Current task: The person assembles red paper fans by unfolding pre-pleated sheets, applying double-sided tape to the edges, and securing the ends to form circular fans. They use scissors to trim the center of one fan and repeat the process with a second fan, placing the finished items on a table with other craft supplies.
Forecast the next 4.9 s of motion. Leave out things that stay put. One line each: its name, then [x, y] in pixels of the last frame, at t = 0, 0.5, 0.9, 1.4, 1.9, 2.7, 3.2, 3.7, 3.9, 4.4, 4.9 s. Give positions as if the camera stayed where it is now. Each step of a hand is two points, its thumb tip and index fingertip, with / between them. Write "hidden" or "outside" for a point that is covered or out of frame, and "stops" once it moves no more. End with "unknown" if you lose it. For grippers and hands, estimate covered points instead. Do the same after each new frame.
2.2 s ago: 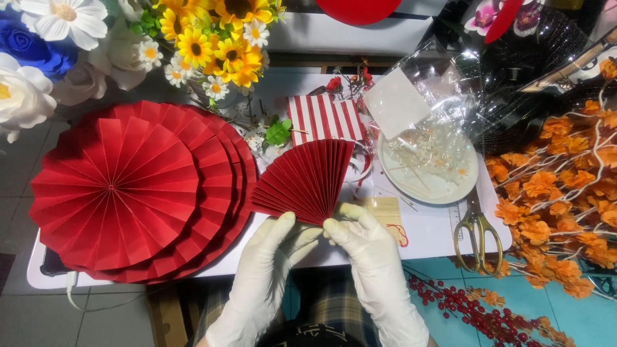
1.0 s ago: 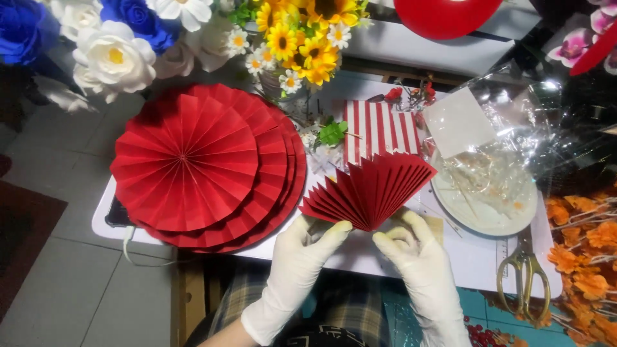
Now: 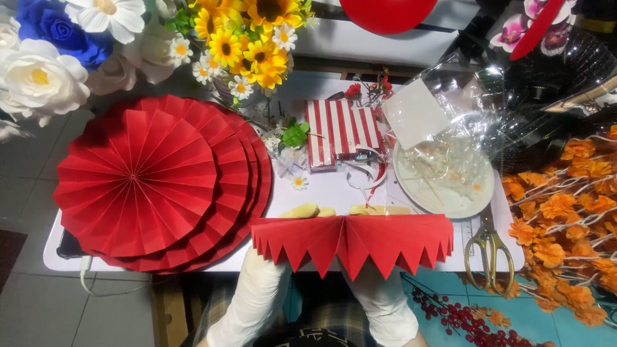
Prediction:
red pleated paper fan: [349, 241] [383, 287] [331, 315] [328, 273] [334, 248] [321, 268] [325, 256] [342, 278] [339, 246] stops
white tape backing strip: hidden [343, 296] [290, 292] [327, 253] [337, 251] hidden hidden [340, 256] hidden hidden hidden
left hand: [303, 237]/[311, 210] [329, 302]/[358, 291] [310, 295]/[329, 282] [278, 241]/[302, 208] [317, 271]/[318, 241] [330, 280]/[326, 245] [329, 271]/[326, 238] [337, 275]/[347, 256] [336, 270]/[337, 248] [329, 271]/[338, 248] [335, 272]/[339, 248]
right hand: [358, 243]/[352, 220] [364, 245]/[354, 257] [432, 249]/[358, 248] [368, 286]/[375, 244] [374, 268]/[392, 232] [328, 258]/[331, 249] [328, 260]/[334, 244] [346, 257]/[354, 245] [341, 259]/[352, 247] [356, 249]/[363, 229] [352, 252]/[359, 232]

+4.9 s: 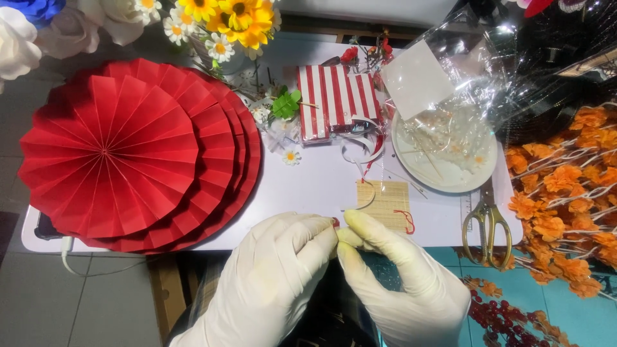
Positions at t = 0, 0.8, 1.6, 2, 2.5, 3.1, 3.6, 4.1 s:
red pleated paper fan: [334, 225] [327, 217] [340, 226] [303, 211] [281, 195] [284, 195] [303, 216] [321, 225]
white tape backing strip: hidden hidden [376, 220] [402, 210] [384, 185] [392, 204] stops
left hand: [329, 253]/[333, 228] [319, 246]/[329, 225] [326, 248]/[321, 228] [250, 208]/[248, 183] [210, 191]/[200, 176] [217, 188]/[209, 175] [240, 200]/[242, 172] [246, 199]/[253, 179]
right hand: [348, 231]/[355, 211] [347, 225]/[352, 209] [392, 225]/[403, 189] [450, 216]/[447, 179] [404, 187]/[410, 172] [440, 192]/[460, 166] [346, 246]/[350, 214] [381, 238]/[371, 203]

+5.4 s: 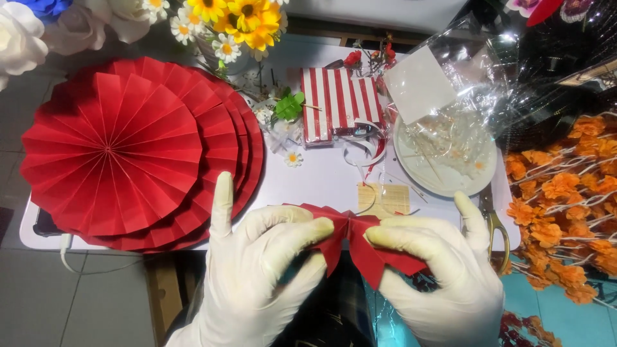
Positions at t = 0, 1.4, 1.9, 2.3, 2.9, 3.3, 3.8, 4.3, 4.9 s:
red pleated paper fan: [347, 241] [351, 253] [339, 240] [334, 226] [323, 235] [329, 234] [326, 215] [338, 217] [340, 214]
left hand: [328, 245]/[325, 220] [348, 252]/[350, 239] [346, 231]/[348, 209] [339, 230]/[340, 194] [357, 258]/[345, 245] [330, 246]/[327, 222] [274, 225]/[286, 183] [276, 222]/[288, 184] [279, 216]/[291, 178]
right hand: [357, 241]/[376, 235] [357, 257]/[357, 238] [358, 239]/[346, 215] [384, 247]/[388, 236] [401, 266]/[414, 249] [400, 260]/[414, 244] [401, 249]/[420, 238] [416, 234]/[438, 222] [401, 229]/[421, 216]

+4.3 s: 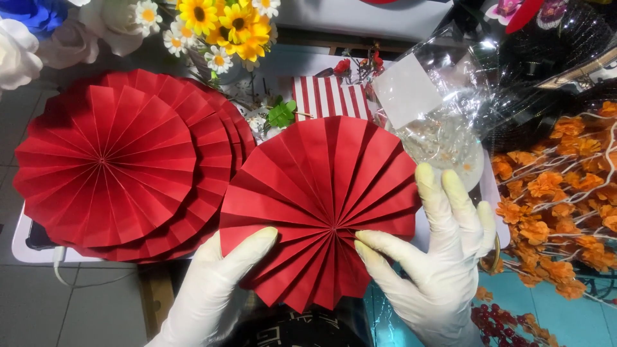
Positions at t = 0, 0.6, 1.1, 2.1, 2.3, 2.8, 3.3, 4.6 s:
red pleated paper fan: [328, 220] [329, 217] [333, 224] [331, 235] [328, 231] [329, 226] [323, 225] [322, 229]
left hand: [266, 227]/[278, 189] [269, 220]/[280, 183] [272, 227]/[282, 191] [272, 235]/[280, 199] [278, 226]/[285, 191] [280, 220]/[286, 188] [277, 216]/[283, 187] [272, 225]/[276, 199]
right hand: [404, 234]/[423, 222] [387, 229]/[406, 216] [389, 227]/[403, 216] [374, 234]/[386, 226] [378, 234]/[391, 226] [378, 230]/[386, 223] [412, 239]/[421, 232] [397, 250]/[405, 245]

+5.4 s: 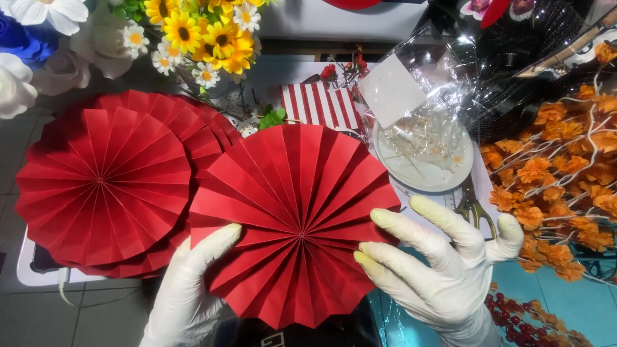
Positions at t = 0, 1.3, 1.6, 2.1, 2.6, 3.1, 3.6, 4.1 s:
red pleated paper fan: [299, 229] [311, 223] [342, 173] [348, 176] [351, 183] [357, 185] [357, 191] [359, 189]
left hand: [240, 221]/[245, 199] [227, 224]/[220, 186] [315, 241]/[307, 230] [324, 217]/[319, 206] [327, 203]/[318, 205] [324, 202]/[316, 201] [329, 214]/[318, 205] [312, 224]/[296, 213]
right hand: [371, 253]/[380, 249] [373, 231]/[365, 201] [349, 231]/[356, 215] [329, 237]/[352, 196] [373, 226]/[362, 187] [363, 234]/[372, 197] [366, 236]/[373, 198] [371, 234]/[382, 201]

